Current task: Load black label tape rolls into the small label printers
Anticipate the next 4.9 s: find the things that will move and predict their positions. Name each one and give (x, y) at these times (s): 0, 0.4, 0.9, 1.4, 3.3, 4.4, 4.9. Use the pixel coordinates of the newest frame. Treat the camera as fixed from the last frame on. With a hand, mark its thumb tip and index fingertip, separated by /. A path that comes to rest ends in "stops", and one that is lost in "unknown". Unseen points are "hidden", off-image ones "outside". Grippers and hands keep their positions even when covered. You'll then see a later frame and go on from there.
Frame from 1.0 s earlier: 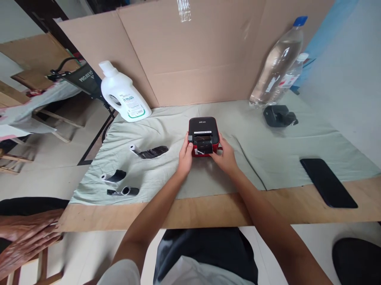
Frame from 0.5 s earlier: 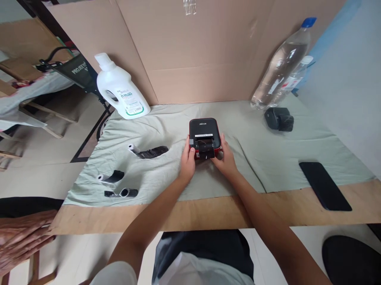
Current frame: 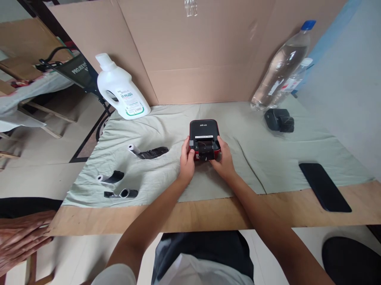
black label tape roll: (205, 150) (205, 150) (205, 150) (205, 150) (112, 146) (121, 166) (121, 166)
black label tape roll: (138, 151) (138, 151) (138, 151) (138, 151) hidden (130, 149) (134, 140)
left hand: (192, 147)/(190, 137) (192, 148)/(193, 143) (190, 144)/(192, 146) (192, 147)/(194, 144) (196, 146)/(196, 141) stops
right hand: (209, 156)/(216, 136) (209, 157)/(214, 139) (208, 156)/(214, 136) (211, 156)/(215, 133) (110, 153)/(111, 148) (124, 154)/(122, 145) (138, 141)/(140, 134)

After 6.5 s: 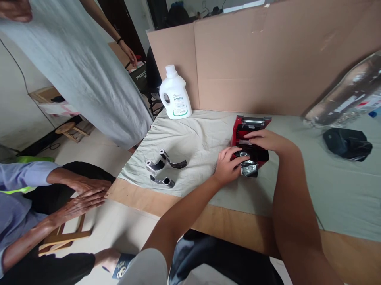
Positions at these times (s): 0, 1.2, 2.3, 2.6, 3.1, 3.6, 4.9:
red and black label printer: (250, 144) (250, 147) (250, 149) (237, 140) (183, 119) (183, 119) (185, 121)
black label tape roll: (248, 149) (250, 163) (250, 163) (236, 153) (179, 124) stops
left hand: (241, 162)/(248, 158) (240, 157)/(241, 147) (238, 154)/(234, 142) (223, 141)/(225, 132) (174, 121)/(177, 116) (173, 121)/(176, 117) (216, 214)/(227, 198)
right hand: (248, 140)/(245, 141) (263, 147)/(260, 134) (261, 158)/(258, 146) (236, 157)/(243, 135) (184, 129)/(190, 111) unknown

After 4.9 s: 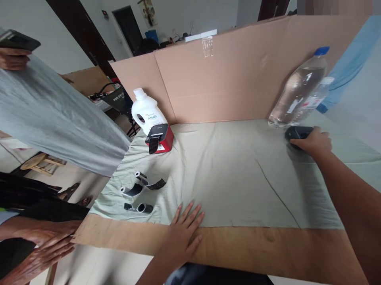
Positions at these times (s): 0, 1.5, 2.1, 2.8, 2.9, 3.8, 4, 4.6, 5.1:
small black label printer: (299, 138) (220, 164) stops
left hand: (199, 234)/(207, 213) (200, 235)/(206, 215) (199, 234)/(205, 215) (199, 234)/(205, 214) (200, 234)/(205, 214) (213, 157)/(213, 152) (213, 158)/(214, 153) (212, 159)/(212, 157) (212, 160)/(211, 160)
right hand: (288, 138)/(314, 130) (216, 169)/(230, 152) (227, 171)/(229, 162) (229, 175)/(230, 170) (229, 176)/(230, 170) (233, 163)/(230, 157) stops

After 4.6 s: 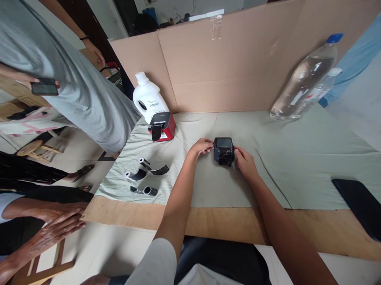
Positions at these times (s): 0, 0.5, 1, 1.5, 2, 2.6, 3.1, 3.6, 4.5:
black label tape roll: (225, 156) (225, 156) (225, 156) (225, 156) (225, 156) (225, 156) (224, 149) (226, 135) (171, 177)
left hand: (214, 148)/(213, 146) (214, 148)/(212, 148) (213, 148)/(212, 149) (215, 148)/(213, 149) (212, 149)/(216, 144) (215, 145)/(216, 136) (221, 144)/(223, 142) (225, 139)/(225, 133) (167, 187)/(161, 177)

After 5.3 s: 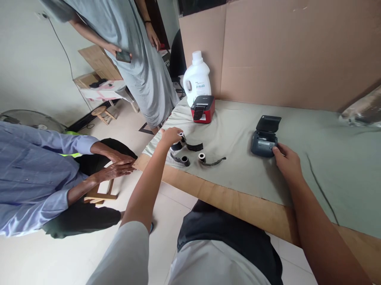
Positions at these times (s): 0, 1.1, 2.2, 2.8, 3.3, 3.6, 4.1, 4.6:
black label tape roll: (182, 139) (265, 142) (262, 143) (261, 152) (262, 154) (264, 155) (266, 153) (268, 152)
left hand: (180, 138)/(183, 132) (272, 135)/(281, 134) (263, 145)/(250, 138) (260, 159)/(259, 147) (262, 158)/(262, 153) (264, 156)/(260, 153) (268, 152)/(261, 151) (271, 152)/(262, 151)

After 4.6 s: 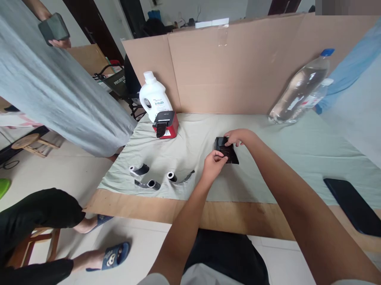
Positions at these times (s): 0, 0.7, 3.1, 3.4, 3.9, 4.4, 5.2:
red and black label printer: (166, 124) (166, 124) (176, 121) (208, 132) (222, 147) stops
small black label printer: (224, 148) (226, 150) (296, 135) stops
black label tape roll: (230, 154) (304, 140) stops
black label tape roll: (161, 129) (161, 129) (173, 130) (207, 140) (226, 139) stops
left hand: (229, 157)/(222, 157) (221, 161)/(217, 146) (167, 122)/(167, 122) (196, 135)/(197, 132) (210, 150)/(210, 144) (213, 152)/(211, 146) (213, 155)/(213, 151)
right hand: (224, 148)/(223, 140) (231, 143)/(226, 144) (178, 133)/(187, 114) (209, 147)/(218, 125) (222, 161)/(232, 143) stops

